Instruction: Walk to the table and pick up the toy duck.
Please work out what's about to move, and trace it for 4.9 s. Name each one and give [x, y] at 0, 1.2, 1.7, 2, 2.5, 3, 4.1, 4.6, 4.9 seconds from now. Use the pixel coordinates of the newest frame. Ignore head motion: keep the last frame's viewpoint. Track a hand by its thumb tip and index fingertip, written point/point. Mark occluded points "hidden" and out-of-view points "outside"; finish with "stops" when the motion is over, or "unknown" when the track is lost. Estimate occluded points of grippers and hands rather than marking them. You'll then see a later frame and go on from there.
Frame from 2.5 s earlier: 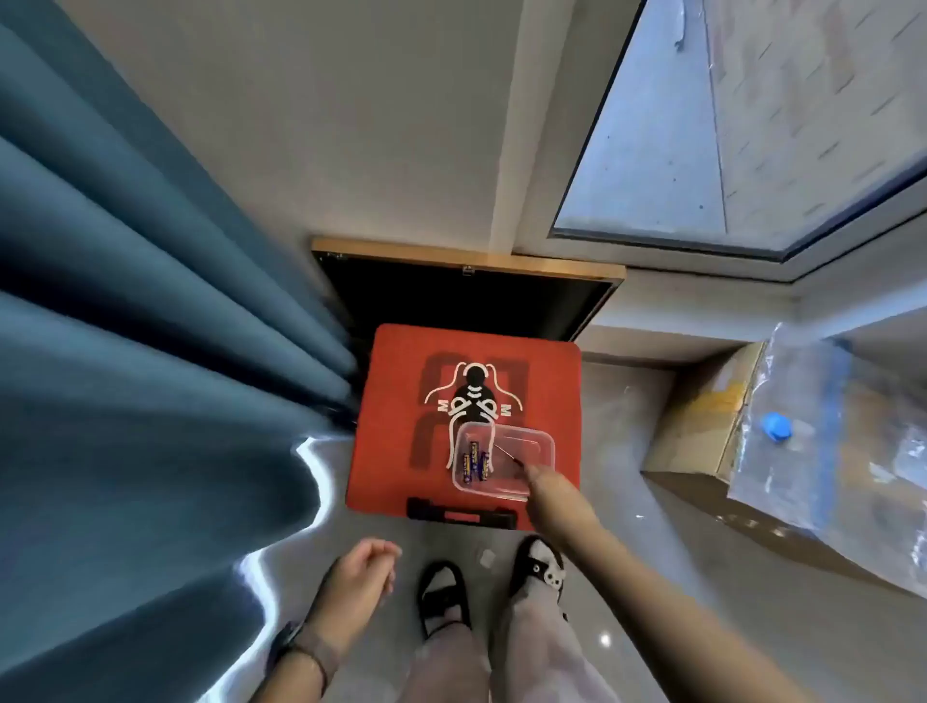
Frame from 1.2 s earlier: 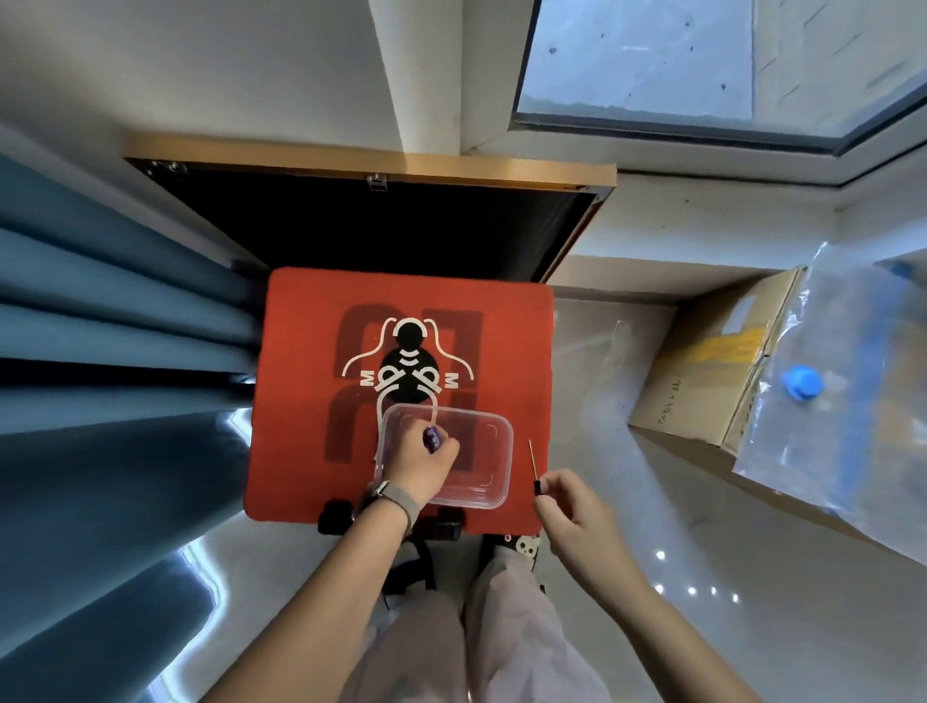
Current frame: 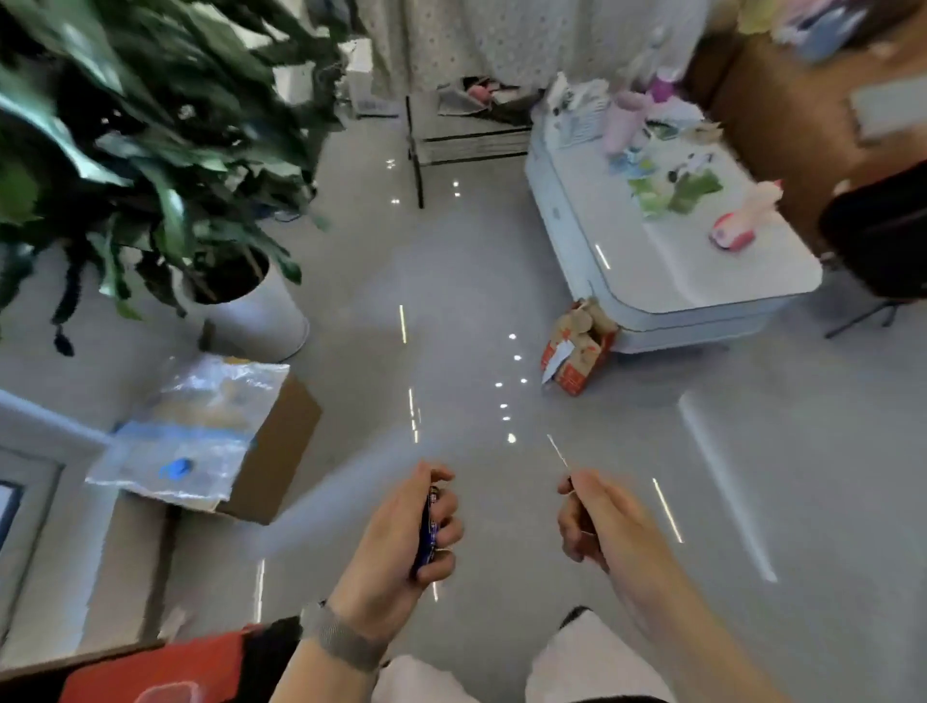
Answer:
blue batteries: [427, 530] outside outside outside [908, 77] [893, 133] [783, 227] [787, 238] [781, 242]
small black screwdriver: [565, 465] outside outside outside [908, 45] [840, 89] [764, 191] [764, 195] [752, 202]
toy duck with red wheels: [744, 219] [744, 219] [744, 219] [744, 219] [744, 219] [744, 219] [768, 202] [774, 213] [766, 215]
left hand: [428, 462]/[448, 481] outside outside outside [889, 66]/[903, 62] [872, 131]/[889, 121] [779, 210]/[786, 224] [782, 214]/[788, 228] [777, 213]/[777, 229]
right hand: [572, 478]/[559, 498] outside outside outside [912, 48]/[914, 54] [841, 93]/[856, 88] [773, 203]/[760, 203] [773, 202]/[760, 206] [756, 210]/[753, 212]

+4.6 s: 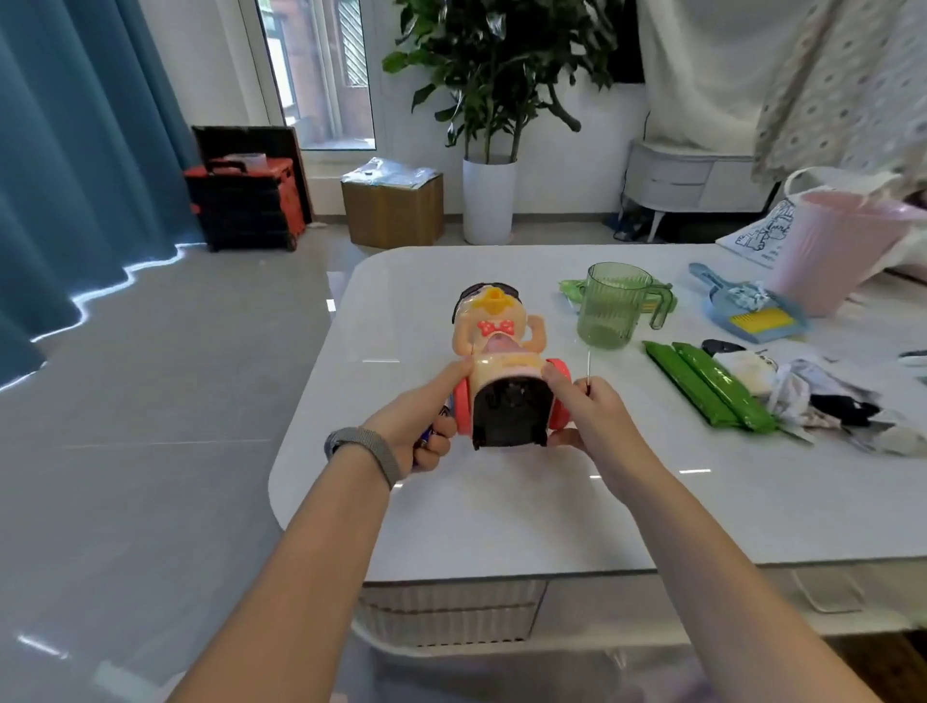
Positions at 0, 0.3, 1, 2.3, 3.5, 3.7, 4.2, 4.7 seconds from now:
blue batteries: [430, 431] [438, 412] [431, 464] [496, 423] [619, 369] [621, 368] [660, 388] [660, 388]
small black screwdriver: [588, 375] [567, 364] [603, 393] [488, 415] [608, 365] [605, 367] [595, 374] [584, 382]
toy duck with red wheels: [501, 368] [497, 355] [519, 359] stops
left hand: [474, 355]/[449, 408] [471, 332]/[452, 383] [429, 426]/[422, 423] [429, 393]/[501, 403] [517, 406]/[532, 414] [515, 398]/[525, 401] [465, 344]/[437, 324] [502, 358]/[488, 361]
right hand: [538, 363]/[565, 397] [527, 356]/[547, 387] [557, 385]/[574, 395] [459, 423]/[505, 447] [622, 377]/[631, 386] [627, 370]/[626, 388] [673, 355]/[670, 357] [553, 378]/[573, 401]

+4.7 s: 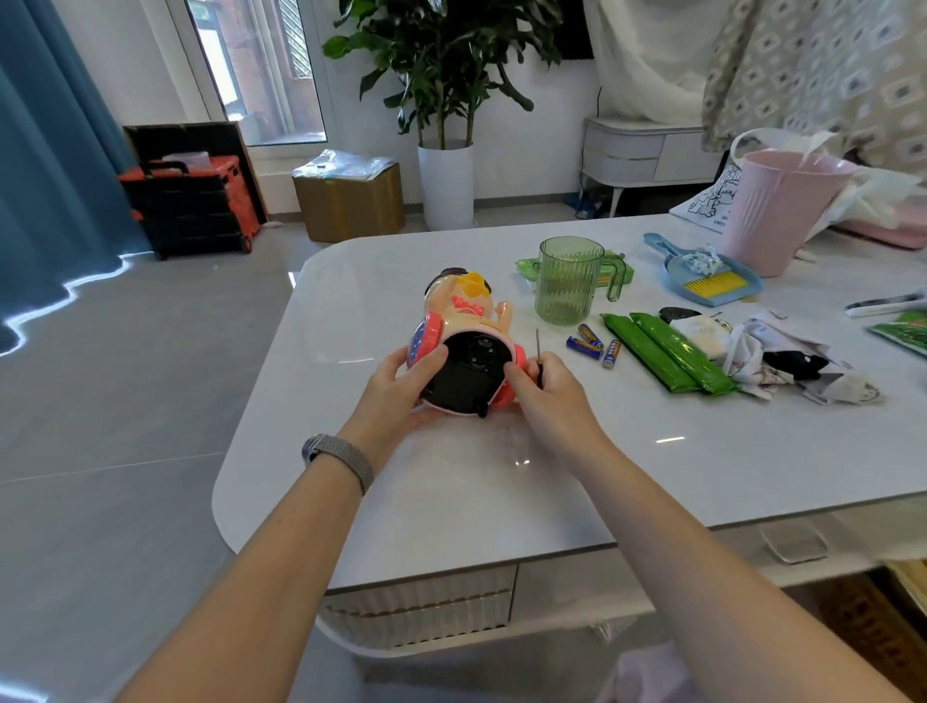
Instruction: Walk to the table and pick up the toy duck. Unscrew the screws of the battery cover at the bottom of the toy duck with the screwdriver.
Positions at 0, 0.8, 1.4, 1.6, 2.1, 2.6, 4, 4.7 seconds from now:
small black screwdriver: [539, 359] [541, 331] [559, 333] [555, 333] [563, 291] [547, 290] [499, 313] [503, 321]
toy duck with red wheels: [465, 345] [439, 369] [463, 363] [461, 364] [445, 335] [455, 342] [441, 343] [468, 354]
left hand: [450, 341]/[441, 347] [380, 358]/[448, 340] [500, 450]/[408, 315] [506, 444]/[418, 291] [487, 401]/[404, 279] [497, 413]/[402, 277] [495, 415]/[394, 294] [505, 422]/[419, 301]
right hand: [508, 358]/[529, 380] [496, 354]/[522, 361] [488, 320]/[526, 337] [484, 318]/[518, 337] [572, 302]/[539, 304] [557, 292]/[558, 283] [518, 312]/[536, 282] [518, 305]/[520, 285]

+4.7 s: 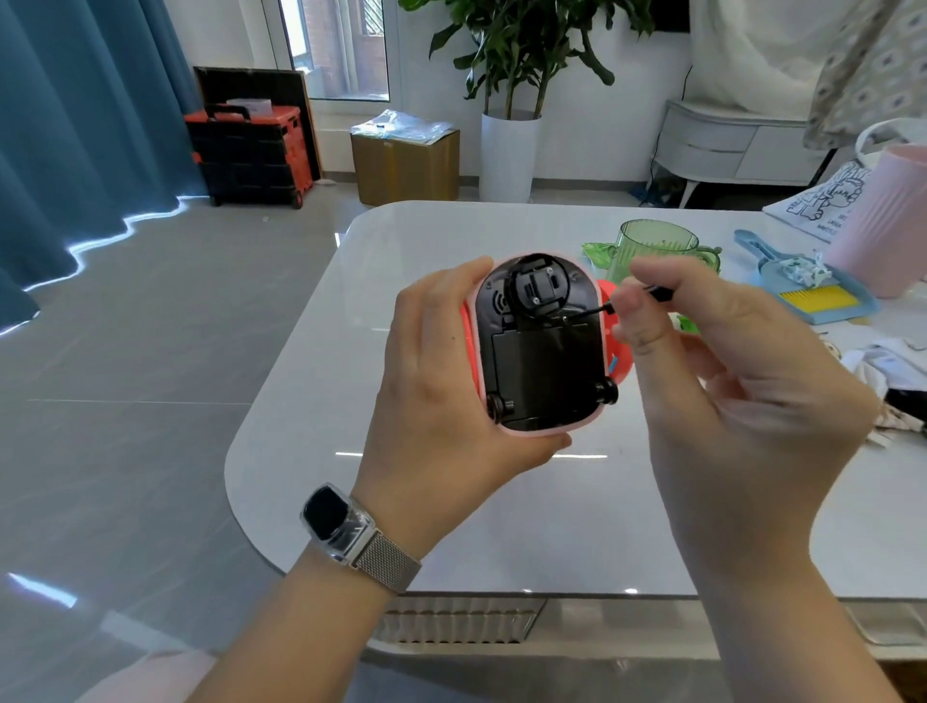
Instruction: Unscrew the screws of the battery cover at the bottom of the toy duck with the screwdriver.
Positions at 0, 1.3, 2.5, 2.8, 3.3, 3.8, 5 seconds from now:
small black screwdriver: [611, 306] [577, 232] [605, 254] [603, 262] [607, 258] [606, 262] [611, 257]
toy duck with red wheels: [545, 344] [512, 267] [531, 299] [531, 299] [533, 301] [532, 298] [528, 296]
left hand: [574, 433]/[489, 269] [537, 349]/[469, 204] [560, 378]/[489, 228] [562, 373]/[487, 229] [564, 376]/[490, 231] [565, 372]/[488, 231] [557, 374]/[482, 229]
right hand: [635, 288]/[648, 260] [589, 237]/[581, 214] [617, 257]/[654, 179] [618, 254]/[648, 191] [628, 258]/[624, 222] [622, 250]/[645, 209] [637, 256]/[672, 181]

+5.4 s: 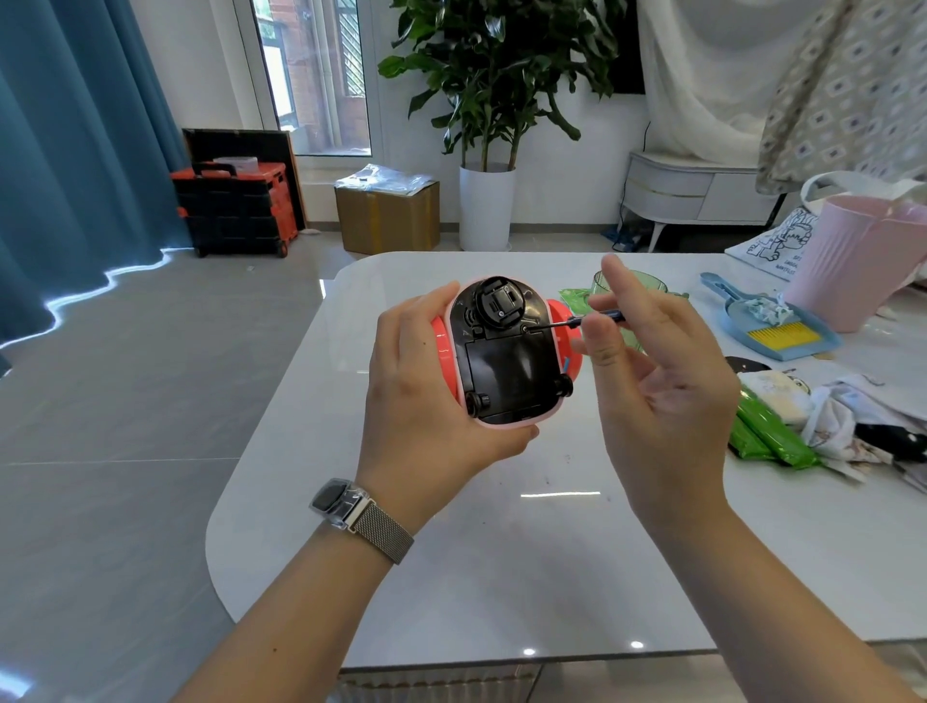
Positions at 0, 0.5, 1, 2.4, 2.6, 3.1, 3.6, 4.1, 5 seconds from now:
small black screwdriver: [578, 322] [584, 323] [578, 329] [582, 323] [587, 322] [587, 325] [585, 323] [584, 335] [556, 341]
left hand: [541, 424]/[460, 289] [549, 427]/[467, 294] [555, 428]/[475, 297] [540, 431]/[463, 297] [547, 432]/[467, 297] [549, 430]/[466, 297] [543, 427]/[464, 293] [531, 418]/[463, 299] [523, 415]/[459, 299]
right hand: [599, 313]/[624, 251] [600, 314]/[615, 298] [592, 318]/[587, 303] [603, 315]/[620, 265] [608, 319]/[613, 275] [608, 312]/[625, 275] [608, 312]/[618, 275] [602, 330]/[616, 289] [605, 349]/[570, 330]

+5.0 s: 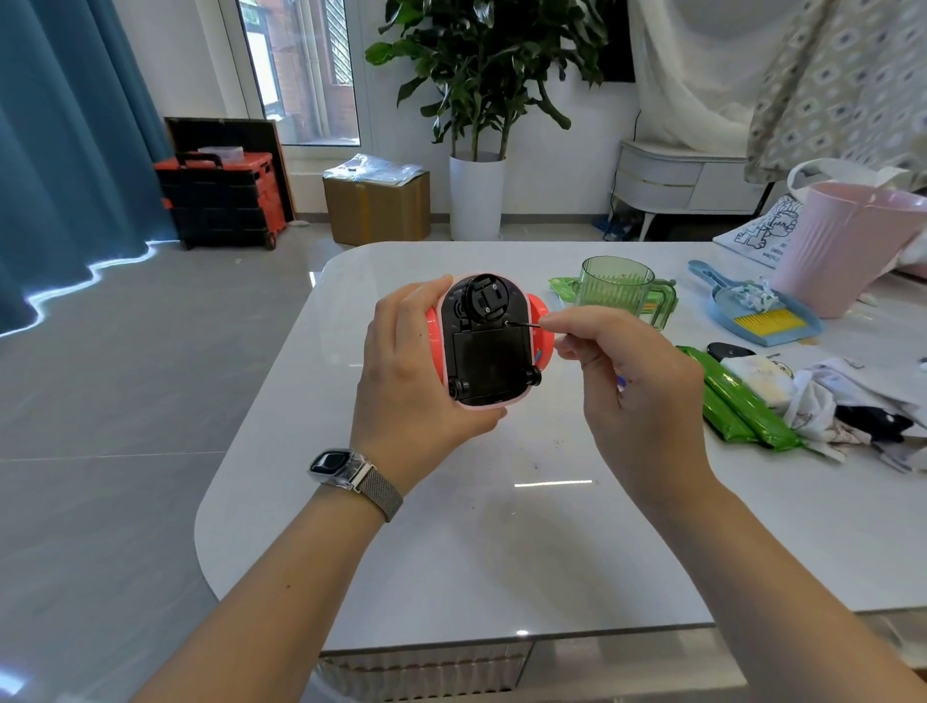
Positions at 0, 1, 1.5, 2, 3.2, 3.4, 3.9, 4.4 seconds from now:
small black screwdriver: [542, 326] [569, 389] [585, 384] [578, 387] [622, 330] [584, 313] [555, 312] [551, 312]
toy duck with red wheels: [488, 341] [487, 368] [489, 371] [492, 375] [491, 348] [479, 339] [472, 332] [473, 333]
left hand: [511, 401]/[446, 286] [512, 415]/[488, 313] [517, 417]/[497, 314] [518, 419]/[504, 317] [507, 412]/[451, 289] [501, 407]/[436, 283] [497, 403]/[427, 277] [497, 402]/[427, 279]
right hand: [591, 333]/[555, 314] [585, 349]/[563, 349] [530, 373]/[532, 377] [537, 375]/[536, 387] [653, 282]/[648, 278] [612, 296]/[606, 287] [566, 314]/[570, 298] [566, 314]/[566, 299]

